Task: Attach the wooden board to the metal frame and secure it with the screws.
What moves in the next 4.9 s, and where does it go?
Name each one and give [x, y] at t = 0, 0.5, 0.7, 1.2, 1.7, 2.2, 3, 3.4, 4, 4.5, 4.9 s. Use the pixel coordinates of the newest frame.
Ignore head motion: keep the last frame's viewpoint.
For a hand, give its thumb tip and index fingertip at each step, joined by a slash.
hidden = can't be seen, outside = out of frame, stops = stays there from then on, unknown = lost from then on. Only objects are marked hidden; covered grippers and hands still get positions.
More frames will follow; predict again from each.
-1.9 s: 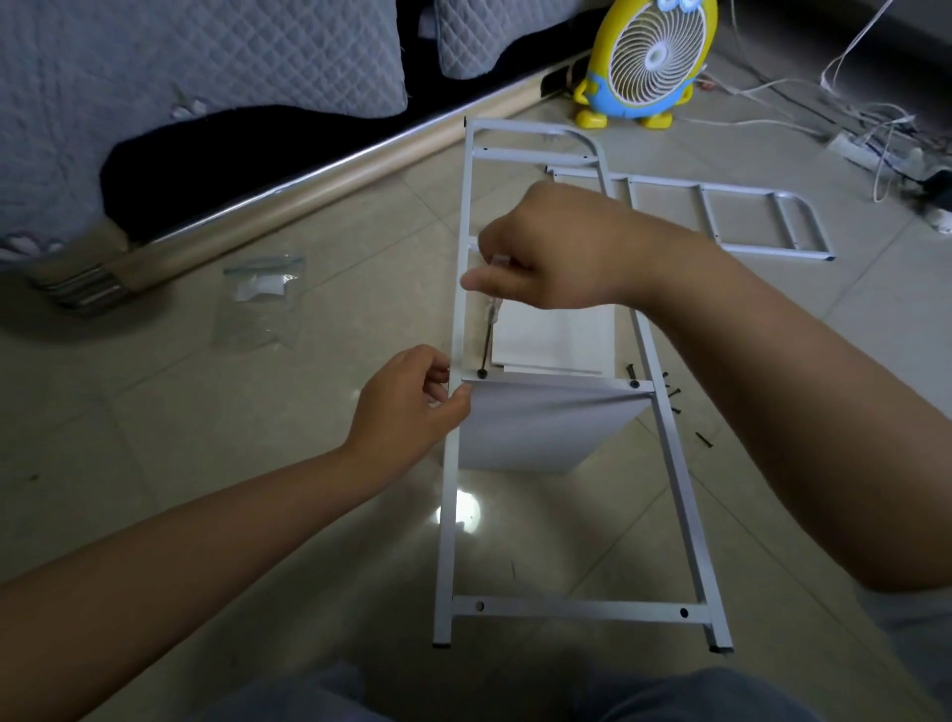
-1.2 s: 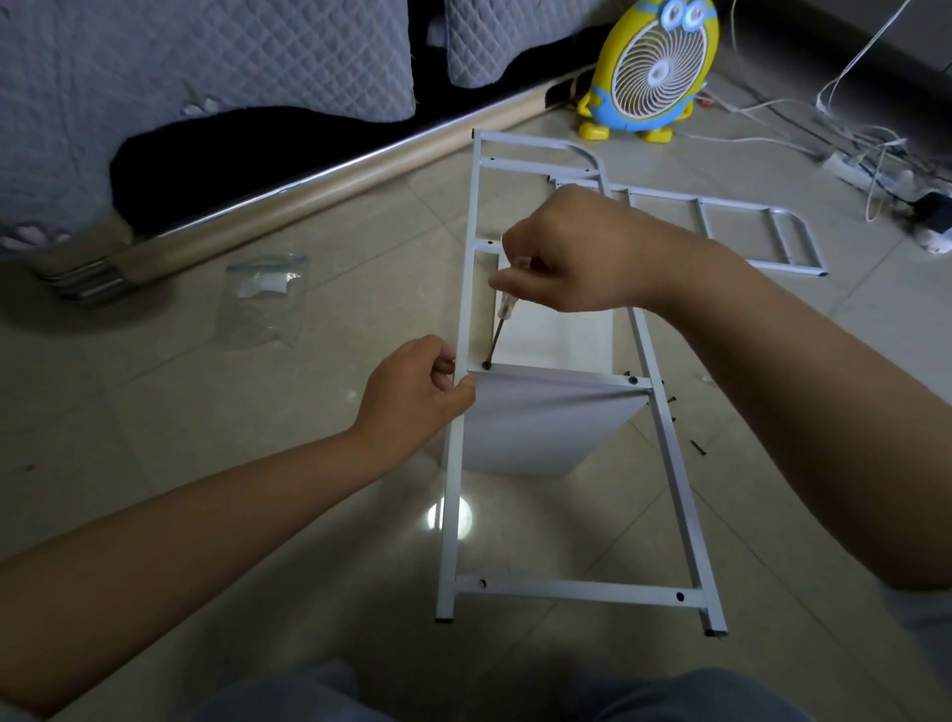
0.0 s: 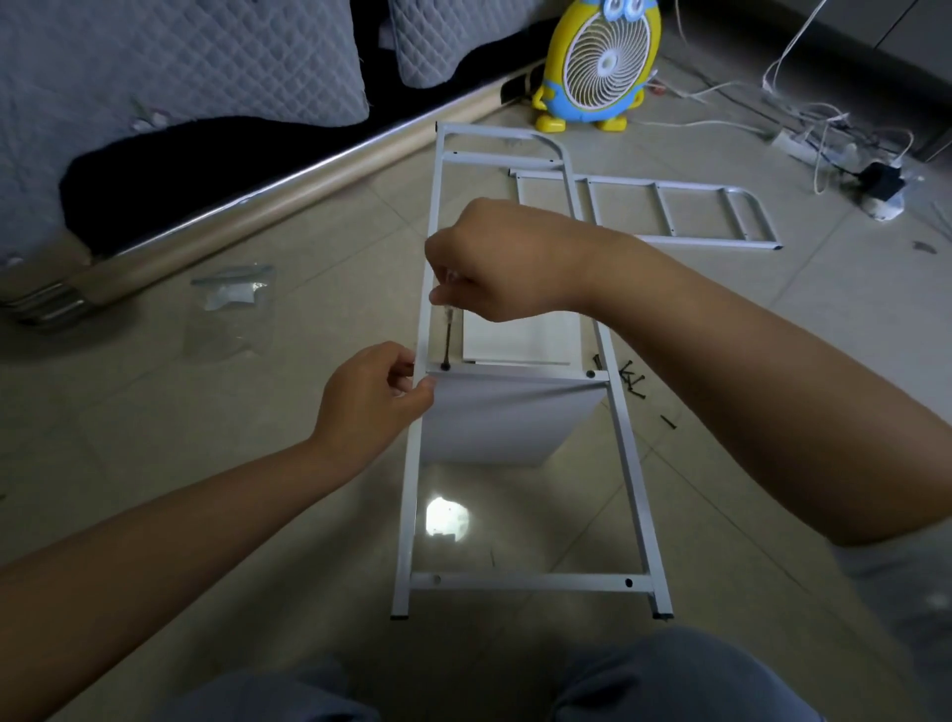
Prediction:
white metal side frame with board attached: [518, 371] [523, 370] [522, 371] [521, 365] [514, 360] [502, 352] [494, 314] [470, 307] [500, 312] [454, 284] [454, 284]
white screwed-on wooden board: [498, 418] [501, 419] [500, 422] [500, 418] [498, 416] [507, 414] [499, 383] [475, 394] [468, 381] [535, 352] [535, 352]
clear-handled screwdriver: [449, 316] [469, 318] [458, 336] [452, 331] [504, 261] [591, 300] [550, 269] [521, 273] [594, 249] [684, 401] [667, 396]
left hand: [428, 372]/[417, 363] [427, 371]/[418, 361] [428, 371]/[418, 365] [427, 365]/[420, 364] [427, 365]/[421, 357] [425, 354]/[435, 338] [450, 310]/[460, 298] [424, 297]/[431, 294] [511, 260]/[488, 260] [614, 330]/[587, 324] [653, 309]/[639, 309]
right hand: [420, 282]/[439, 268] [456, 286]/[480, 288] [446, 318]/[464, 307] [453, 287]/[483, 293] [509, 232]/[511, 243] [616, 300]/[597, 297] [575, 271]/[556, 268] [548, 268]/[528, 271] [615, 246]/[603, 241] [700, 405]/[693, 403] [669, 401]/[669, 404]

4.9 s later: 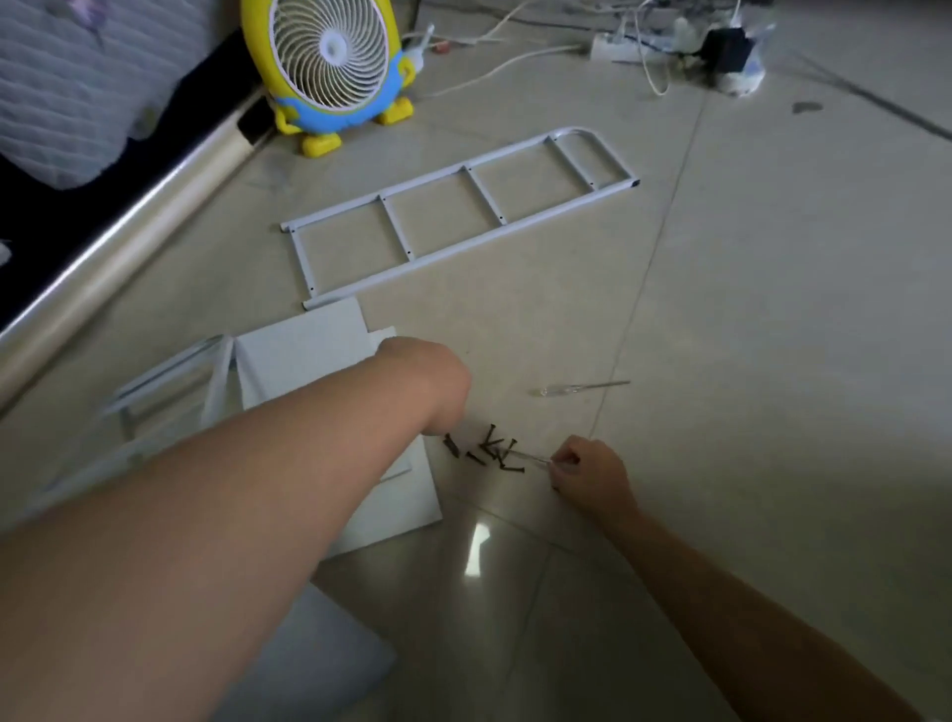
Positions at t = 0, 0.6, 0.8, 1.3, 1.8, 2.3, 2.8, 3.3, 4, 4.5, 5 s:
white metal side frame with board attached: [156, 439] [156, 439] [156, 439] [156, 439] [156, 439] [156, 439] [156, 439] [156, 439] [134, 549] [139, 550] [131, 543]
white screwed-on wooden board: [305, 655] [305, 655] [305, 655] [305, 655] [305, 655] [305, 655] [305, 655] [305, 655] [260, 663] [247, 678] [232, 701]
white ladder-shaped metal frame: [454, 208] [454, 208] [454, 208] [454, 208] [501, 245] [586, 251] [596, 291] [410, 343] outside [602, 688] [618, 686]
clear-handled screwdriver: [547, 460] [573, 424] stops
left hand: [448, 387]/[440, 385] [417, 412]/[387, 401] [416, 413]/[374, 403] [417, 418]/[377, 414] [414, 418]/[377, 409] [420, 414]/[379, 406] [374, 326]/[339, 280] [11, 371]/[2, 262] outside/[242, 608] [203, 642]/[213, 657] [206, 634]/[175, 657]
right hand: [553, 465]/[557, 465] [582, 445]/[582, 427] [536, 344]/[534, 337] [432, 299]/[427, 257] [438, 294]/[435, 288] [495, 270]/[502, 263] [475, 265]/[490, 263] [296, 341]/[299, 335] [513, 629]/[586, 610] [451, 555]/[471, 543] [455, 640]/[468, 601]

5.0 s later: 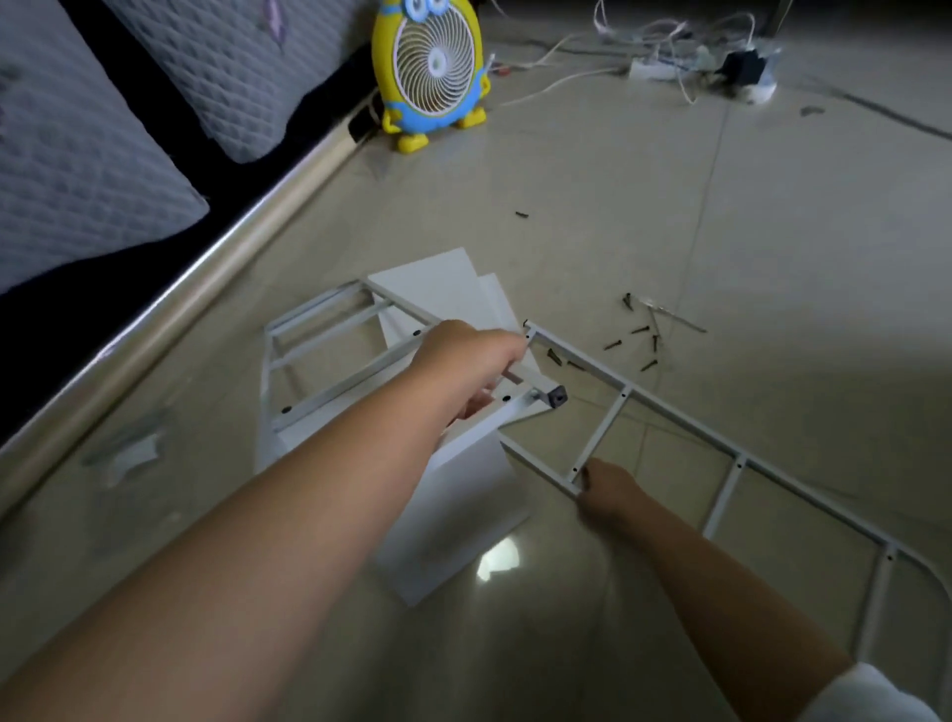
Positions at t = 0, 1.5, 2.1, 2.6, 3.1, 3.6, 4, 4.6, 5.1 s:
white metal side frame with board attached: [364, 380] [370, 334] [370, 334] [370, 334] [370, 334] [370, 334] [370, 334] [377, 383] [377, 378]
white screwed-on wooden board: [439, 499] [420, 411] [420, 411] [420, 411] [420, 411] [420, 411] [420, 411] [401, 454] [403, 493]
white ladder-shaped metal frame: [721, 499] [828, 289] [730, 247] [696, 266] stops
left hand: [504, 360]/[496, 363] [527, 275]/[511, 284] [504, 320]/[458, 302] [498, 323]/[461, 322] [492, 327]/[458, 317] [486, 315]/[464, 313] [398, 284]/[380, 290] [355, 398]/[338, 389] [332, 411]/[324, 399]
right hand: [579, 491]/[581, 471] [675, 293]/[695, 298] [609, 264]/[625, 261] [494, 219]/[486, 213] [571, 295]/[557, 301] [586, 336]/[586, 347] [502, 279]/[491, 289] [437, 356]/[429, 361] [445, 361]/[444, 360]

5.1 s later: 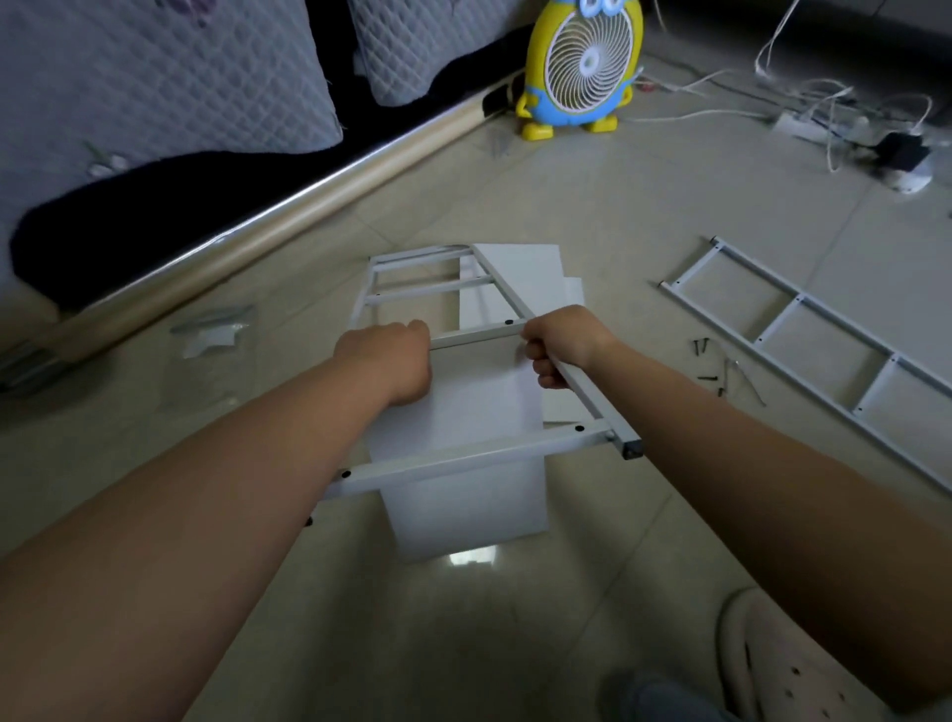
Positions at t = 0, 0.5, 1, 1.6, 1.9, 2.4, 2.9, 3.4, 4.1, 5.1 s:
white metal side frame with board attached: [454, 336] [432, 363] [403, 364] [404, 353] [399, 355] [406, 359] [387, 290] [353, 377] [346, 390] [411, 364]
white screwed-on wooden board: [461, 444] [412, 484] [408, 507] [437, 519] [435, 519] [426, 501] [497, 405] [481, 416] [418, 435] [442, 398]
left hand: [414, 351]/[408, 339] [404, 385]/[383, 381] [422, 544]/[394, 520] [480, 473]/[445, 489] [483, 488]/[435, 498] [496, 495]/[438, 495] [352, 392]/[331, 450] [207, 492]/[136, 473] [229, 455]/[213, 469] [348, 424]/[352, 402]
right hand: [530, 340]/[534, 338] [504, 376]/[478, 382] [514, 380]/[481, 385] [516, 436]/[507, 406] [503, 425]/[494, 420] [494, 437]/[503, 443] [496, 309]/[493, 321] [426, 361]/[410, 355] [474, 419]/[457, 411] [534, 383]/[494, 348]

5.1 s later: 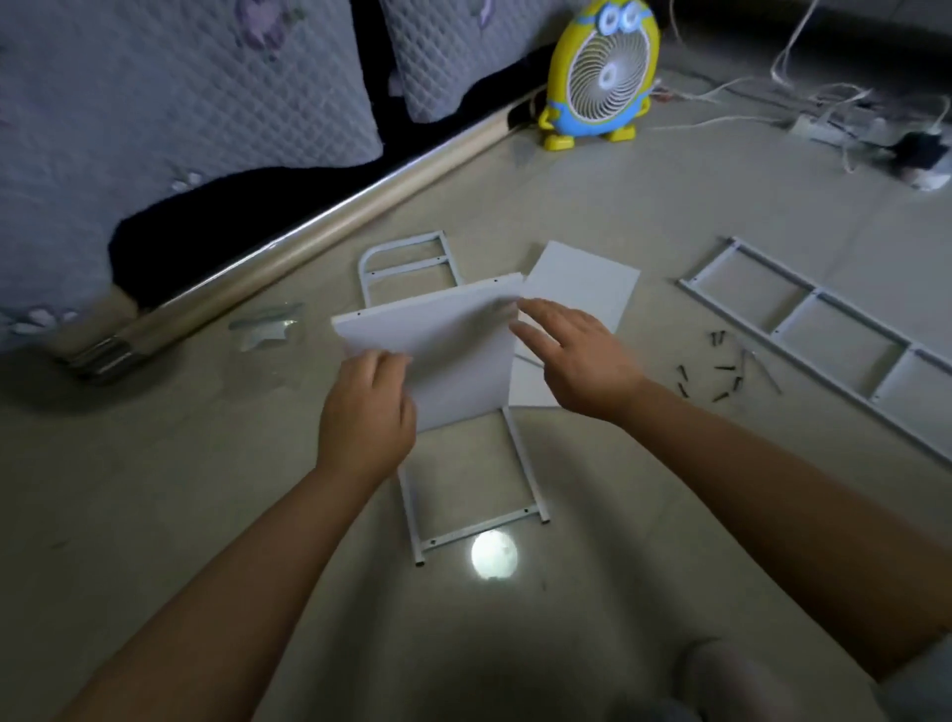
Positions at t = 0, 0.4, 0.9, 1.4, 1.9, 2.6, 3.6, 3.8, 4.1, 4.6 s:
white ladder-shaped metal frame: [833, 339] [833, 339] [833, 339] [833, 299] [868, 286] [885, 274] [395, 24] [381, 159] [377, 203] [394, 228]
left hand: [399, 389]/[400, 374] [615, 383]/[616, 373] [627, 399]/[619, 384] [634, 426]/[613, 380] [662, 354]/[671, 312] [644, 224]/[649, 186] [326, 161]/[344, 201] [322, 262]/[336, 289] [324, 292]/[331, 319] [359, 369]/[358, 371]
right hand: [557, 358]/[521, 329] [737, 380]/[729, 371] [782, 392]/[784, 387] [785, 380]/[794, 371] [804, 336]/[826, 344] [754, 264]/[761, 289] [547, 225]/[553, 252] [518, 293]/[540, 320] [518, 312]/[537, 341] [534, 320]/[541, 356]

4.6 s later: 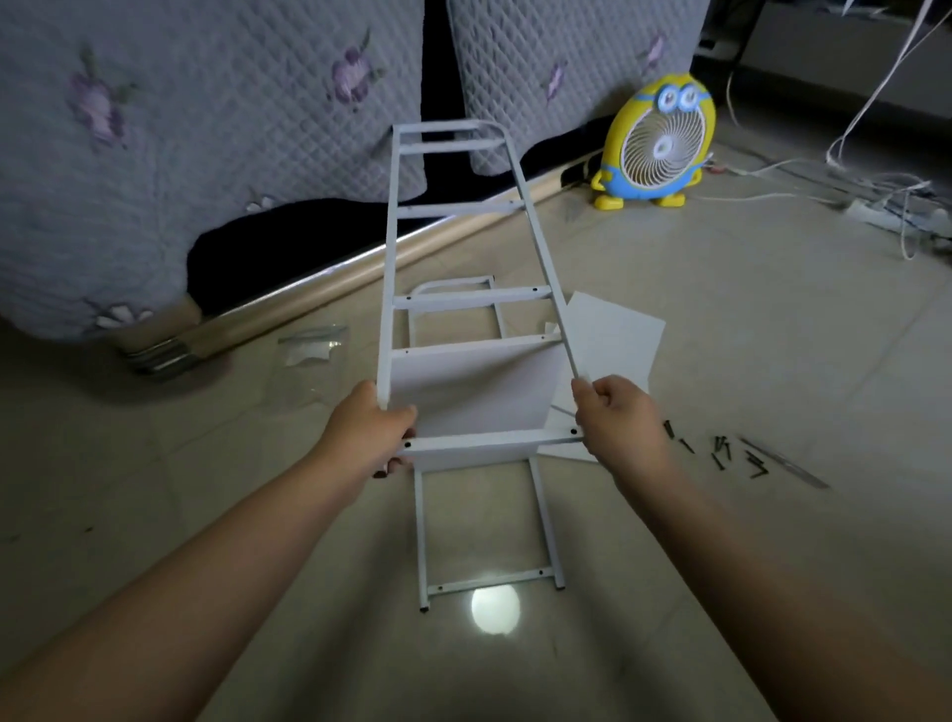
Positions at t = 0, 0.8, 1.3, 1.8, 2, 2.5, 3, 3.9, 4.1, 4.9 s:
white ladder-shaped metal frame: [469, 275] [478, 284] [473, 220] [469, 225] [475, 239] [484, 324] [497, 366] [494, 384] [489, 370] [489, 381]
left hand: [403, 398]/[402, 400] [395, 384]/[397, 408] [379, 327]/[372, 363] [388, 319]/[391, 339] [389, 339]/[389, 368] [408, 341]/[403, 363] [393, 356]/[394, 386] [388, 357]/[387, 405] [389, 350]/[390, 396] [397, 354]/[386, 407]
right hand: [580, 372]/[583, 409] [572, 372]/[574, 406] [569, 333]/[586, 373] [561, 305]/[565, 330] [571, 330]/[582, 365] [601, 450]/[618, 479] [592, 419]/[591, 430] [587, 340]/[577, 370] [578, 319]/[576, 350] [578, 337]/[589, 378]

